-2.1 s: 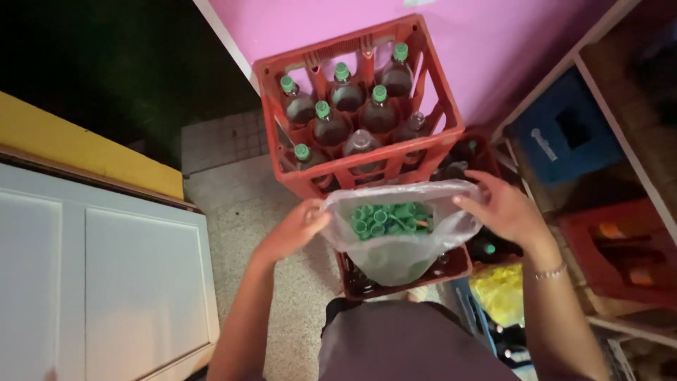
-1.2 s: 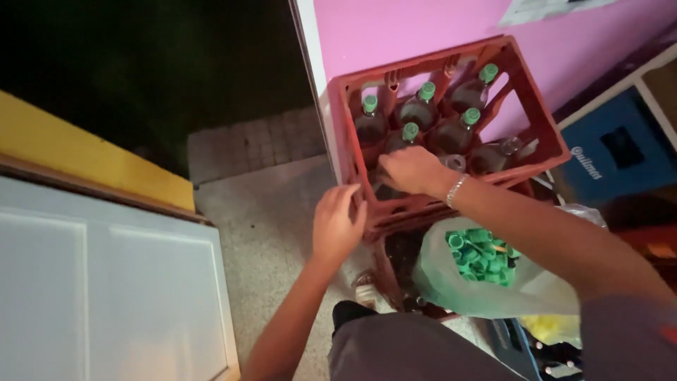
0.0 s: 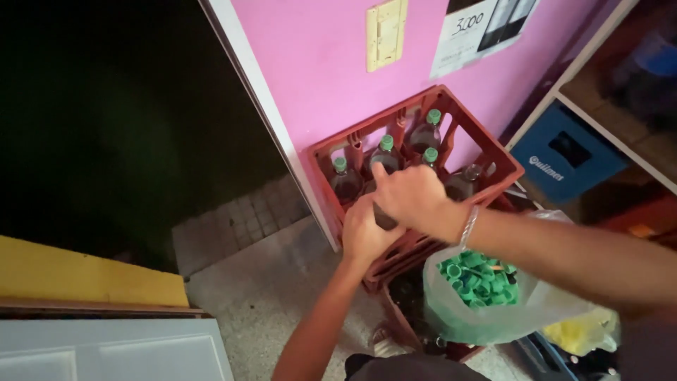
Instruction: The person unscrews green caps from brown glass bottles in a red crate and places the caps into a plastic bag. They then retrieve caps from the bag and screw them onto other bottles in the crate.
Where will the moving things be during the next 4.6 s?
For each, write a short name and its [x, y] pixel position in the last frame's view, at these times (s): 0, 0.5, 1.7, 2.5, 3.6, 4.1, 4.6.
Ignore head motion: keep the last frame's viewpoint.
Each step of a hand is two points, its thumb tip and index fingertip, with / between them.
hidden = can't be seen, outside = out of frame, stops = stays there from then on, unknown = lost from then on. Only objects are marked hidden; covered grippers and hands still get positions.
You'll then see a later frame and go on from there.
right hand: [376, 191]/[379, 179] [370, 198]/[369, 185] [378, 206]/[390, 193] [373, 201]/[365, 185] [391, 211]/[377, 196] [371, 214]/[383, 196] [396, 217]/[393, 211]

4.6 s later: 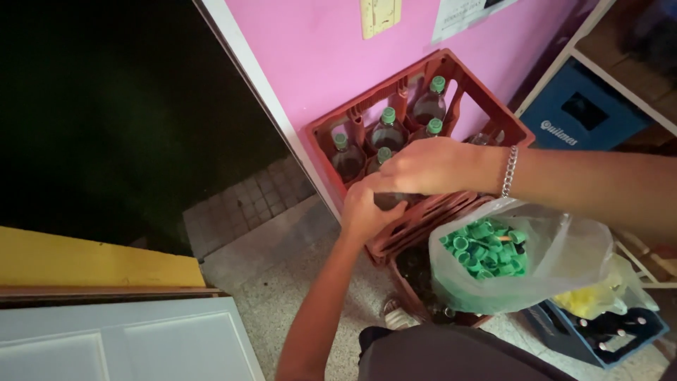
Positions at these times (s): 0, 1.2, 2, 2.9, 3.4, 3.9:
brown glass bottle: [379, 167] [379, 167] [379, 167] [392, 167] [395, 166] [406, 156]
green screw cap: [384, 155] [384, 155] [384, 155] [384, 155] [389, 151] [405, 123]
left hand: [412, 204]/[387, 182] [407, 203]/[390, 185] [396, 205]/[390, 197] [391, 208]/[383, 191] [401, 153]/[380, 145] [415, 130]/[395, 119]
right hand: [397, 193]/[394, 186] [499, 235]/[486, 218] [479, 189]/[465, 181] [386, 175]/[383, 144] [391, 167]/[391, 155] [384, 147]/[392, 134]

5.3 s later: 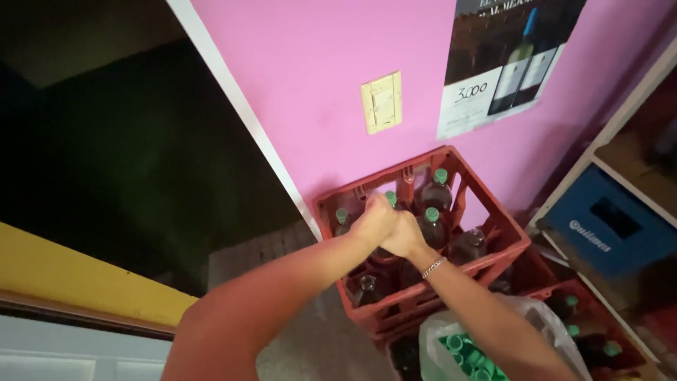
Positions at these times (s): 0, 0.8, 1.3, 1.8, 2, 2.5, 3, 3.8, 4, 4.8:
green screw cap: hidden [388, 220] [392, 219] [389, 223] [390, 224] [388, 224] [384, 227] [383, 230] [382, 232] [390, 234]
left hand: [386, 210]/[382, 211] [394, 234]/[403, 212] [399, 231]/[387, 201] [394, 230]/[390, 211] [388, 230]/[392, 209] [401, 228]/[380, 216] [401, 228]/[383, 216] [396, 234]/[391, 217] [393, 237]/[390, 220] [395, 240]/[379, 230]

